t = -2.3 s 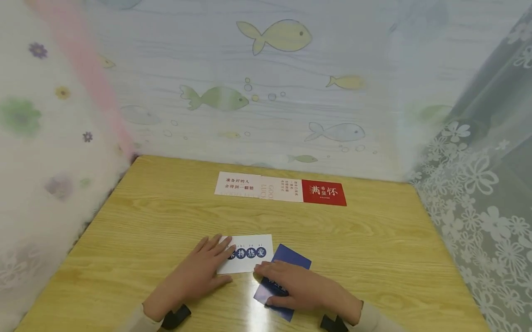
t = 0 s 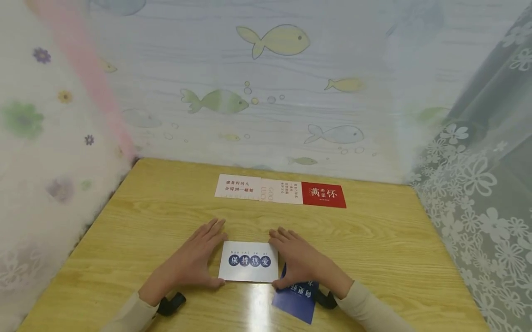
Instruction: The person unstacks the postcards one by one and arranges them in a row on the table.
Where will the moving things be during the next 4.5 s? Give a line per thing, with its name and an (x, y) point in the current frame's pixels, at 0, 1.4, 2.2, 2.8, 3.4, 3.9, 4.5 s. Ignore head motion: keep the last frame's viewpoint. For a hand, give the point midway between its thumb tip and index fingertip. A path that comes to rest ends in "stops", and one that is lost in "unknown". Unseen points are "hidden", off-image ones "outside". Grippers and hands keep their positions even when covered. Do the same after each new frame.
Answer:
white postcard with blue circles: (249, 261) (244, 243) (231, 223) (221, 204) (208, 190) (201, 184) (196, 182)
left hand: (224, 260) (215, 244) (203, 225) (196, 205) (186, 189) (180, 184) (176, 184)
right hand: (268, 261) (270, 243) (254, 222) (242, 204) (227, 191) (219, 186) (214, 184)

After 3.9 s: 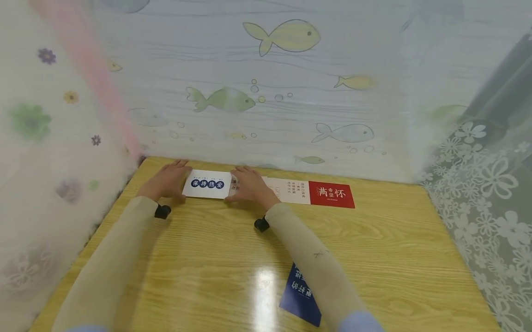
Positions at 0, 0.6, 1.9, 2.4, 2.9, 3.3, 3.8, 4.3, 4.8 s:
left hand: (186, 184) (181, 183) (180, 182) (180, 182) (210, 206) (255, 260) (288, 301) (291, 320) (285, 290)
right hand: (225, 185) (220, 183) (218, 183) (218, 181) (251, 202) (294, 254) (302, 289) (296, 290) (303, 311)

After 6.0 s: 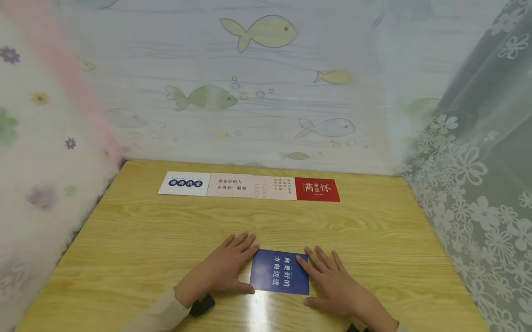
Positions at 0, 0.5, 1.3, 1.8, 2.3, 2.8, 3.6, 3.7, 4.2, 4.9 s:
dark blue postcard: (280, 272) (279, 274) (280, 277) (279, 272) (278, 262) (294, 284) (290, 285) (290, 284) (302, 275) (325, 260)
left hand: (255, 267) (256, 270) (255, 274) (253, 269) (250, 261) (261, 284) (257, 283) (258, 282) (270, 275) (294, 259)
right hand: (296, 277) (298, 277) (293, 280) (294, 272) (300, 264) (315, 281) (314, 283) (315, 283) (325, 274) (346, 258)

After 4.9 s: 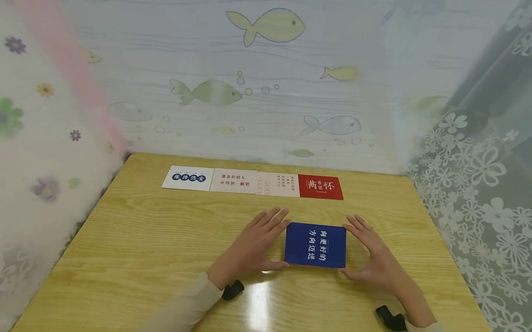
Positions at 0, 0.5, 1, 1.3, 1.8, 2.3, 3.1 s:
dark blue postcard: (316, 245) (326, 238) (335, 233) (343, 221) (363, 202) (365, 194) (364, 191)
left hand: (288, 243) (300, 236) (309, 229) (319, 218) (341, 199) (344, 191) (344, 190)
right hand: (338, 247) (351, 243) (358, 237) (365, 226) (382, 206) (382, 197) (380, 194)

